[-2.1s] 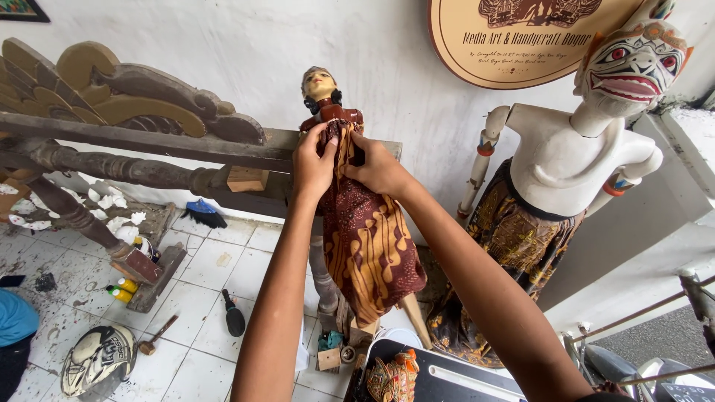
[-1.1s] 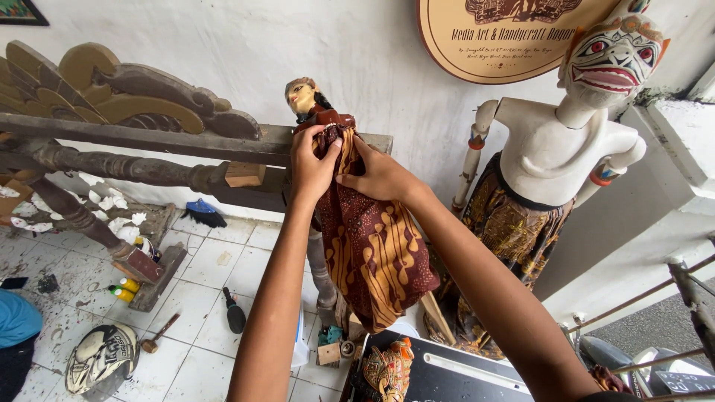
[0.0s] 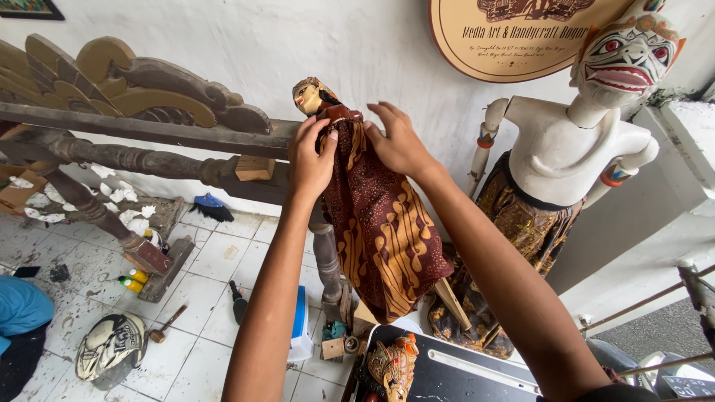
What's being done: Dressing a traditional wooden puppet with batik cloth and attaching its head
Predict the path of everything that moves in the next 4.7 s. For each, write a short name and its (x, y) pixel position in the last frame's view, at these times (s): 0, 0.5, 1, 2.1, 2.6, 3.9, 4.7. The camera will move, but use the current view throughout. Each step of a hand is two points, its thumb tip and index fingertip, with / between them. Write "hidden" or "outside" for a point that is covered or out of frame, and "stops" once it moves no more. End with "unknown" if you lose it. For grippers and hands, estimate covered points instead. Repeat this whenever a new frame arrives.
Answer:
wooden puppet dressed in batik: (369, 207) (423, 313) stops
left hand: (336, 135)/(329, 121) (351, 132)/(344, 114) (579, 203)/(574, 174) (568, 353)/(575, 355) (519, 361)/(525, 369) outside (633, 391)/(627, 391)
right hand: (364, 121)/(368, 105) (419, 127)/(420, 102) (644, 207)/(621, 164) (627, 377)/(612, 364) (555, 378)/(545, 368) outside outside

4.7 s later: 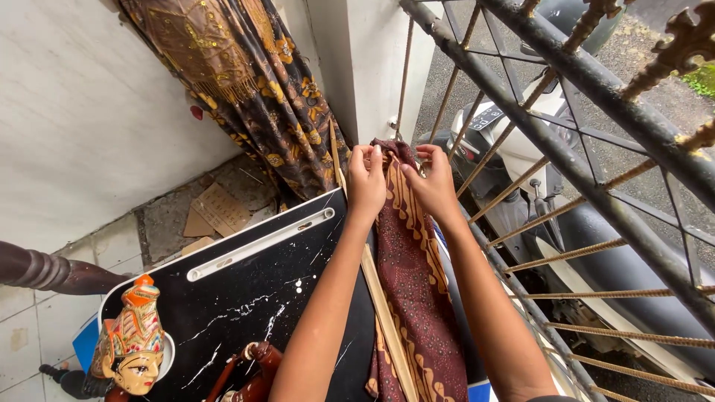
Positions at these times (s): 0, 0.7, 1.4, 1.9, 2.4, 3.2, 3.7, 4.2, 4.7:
maroon and orange batik cloth: (413, 274) (405, 275) (338, 336) (272, 335) (285, 318) (244, 253) (234, 255) (250, 261) (247, 266)
left hand: (375, 149)/(375, 154) (340, 135)/(331, 132) (242, 215)/(237, 171) (192, 231)/(143, 185) (211, 202)/(203, 183) (272, 290)/(245, 251) (210, 204)/(214, 212) (194, 208)/(209, 209) (253, 257)/(233, 229)
right hand: (401, 166)/(416, 147) (386, 175)/(392, 145) (338, 237)/(327, 171) (299, 189)/(292, 140) (241, 240)/(236, 188) (273, 228)/(268, 197) (261, 299)/(274, 213) (290, 218)/(280, 215) (260, 230)/(251, 222)

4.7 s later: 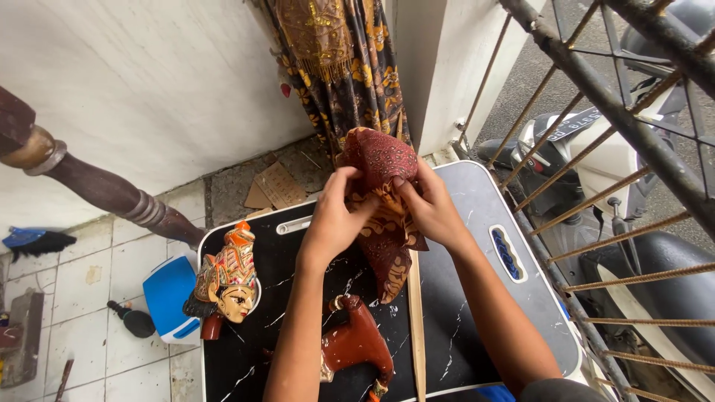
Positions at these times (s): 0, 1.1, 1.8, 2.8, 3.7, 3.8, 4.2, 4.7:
maroon and orange batik cloth: (382, 201) (372, 191) (356, 232) (359, 234) (350, 227) (350, 227) (381, 197) (367, 192)
left hand: (376, 200)/(360, 173) (341, 193)/(352, 186) (318, 205)/(341, 208) (329, 225)/(326, 190) (317, 182)/(321, 170) (326, 191)/(313, 166) (363, 219)/(317, 199) (327, 219)/(327, 194)
right hand: (394, 172)/(389, 164) (400, 173)/(387, 154) (389, 204)/(392, 221) (397, 190)/(390, 186) (355, 222)/(352, 204) (368, 208)/(354, 202) (404, 175)/(396, 173) (378, 180)/(375, 159)

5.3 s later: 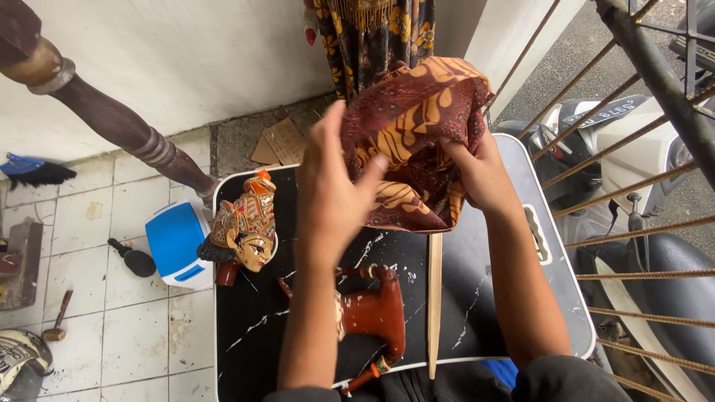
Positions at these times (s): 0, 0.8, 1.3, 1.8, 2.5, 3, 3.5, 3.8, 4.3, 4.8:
maroon and orange batik cloth: (413, 145) (435, 138) (427, 146) (422, 148) (418, 175) (407, 192) (404, 183) (399, 166) (396, 180) (390, 187)
left hand: (380, 162)/(344, 105) (436, 149)/(416, 84) (402, 129)/(415, 96) (389, 128)/(399, 104) (392, 139)/(404, 145) (399, 196)/(387, 135) (375, 172)/(367, 176) (359, 133)/(363, 133) (352, 132)/(360, 126) (377, 143)/(377, 129)
right hand: (441, 137)/(441, 113) (451, 133)/(442, 110) (441, 140)/(439, 138) (434, 151)/(437, 138) (448, 177)/(473, 107) (457, 159)/(439, 144) (440, 153)/(430, 151) (403, 169)/(420, 82) (437, 148)/(427, 115) (390, 196)/(399, 131)

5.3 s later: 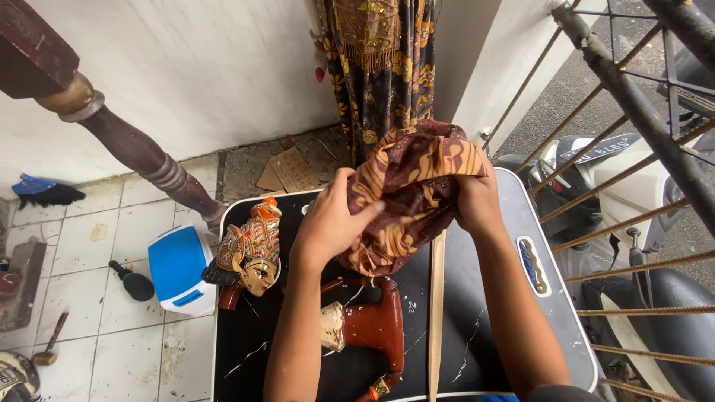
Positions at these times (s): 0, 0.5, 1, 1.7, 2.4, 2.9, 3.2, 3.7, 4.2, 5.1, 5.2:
maroon and orange batik cloth: (411, 195) (399, 195) (396, 211) (415, 183) (393, 194) (387, 182) (365, 166) (383, 210) (397, 199) (404, 193) (408, 182)
left hand: (384, 206)/(359, 178) (342, 164)/(347, 161) (351, 171)/(360, 171) (387, 197)/(379, 176) (365, 175)/(366, 155) (339, 165)/(329, 178) (325, 163)/(324, 156) (329, 166)/(339, 165) (363, 178)/(365, 178) (344, 183)/(323, 164) (346, 191)/(318, 173)
right hand: (447, 160)/(445, 150) (418, 203)/(437, 154) (442, 179)/(444, 152) (460, 150)/(465, 132) (423, 177)/(423, 164) (442, 170)/(455, 144) (397, 199)/(410, 159) (428, 184)/(420, 161) (415, 185)/(460, 127) (469, 166)/(469, 140) (479, 165)/(480, 142)

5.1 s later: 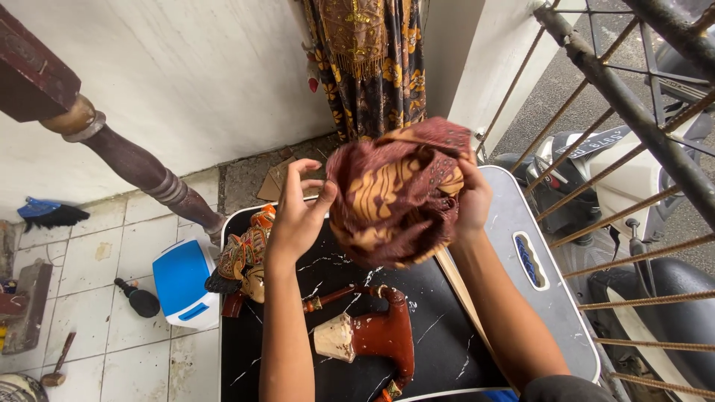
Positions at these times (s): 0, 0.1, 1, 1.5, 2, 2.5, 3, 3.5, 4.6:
maroon and orange batik cloth: (397, 192) (402, 182) (384, 195) (391, 199) (370, 205) (389, 230) (392, 194) (368, 178) (396, 203)
left hand: (337, 183)/(317, 167) (338, 191)/(313, 176) (358, 172)/(355, 169) (373, 216)/(344, 164) (313, 168)/(313, 171) (345, 186)/(352, 167) (350, 201)/(331, 170) (330, 174)/(347, 180) (363, 188)/(360, 179)
right hand: (459, 164)/(459, 140) (468, 163)/(469, 140) (385, 209)/(453, 116) (441, 165)/(437, 143) (410, 220)/(402, 148) (421, 187)/(407, 156) (442, 166)/(442, 136) (384, 203)/(418, 141) (424, 184)/(433, 138)

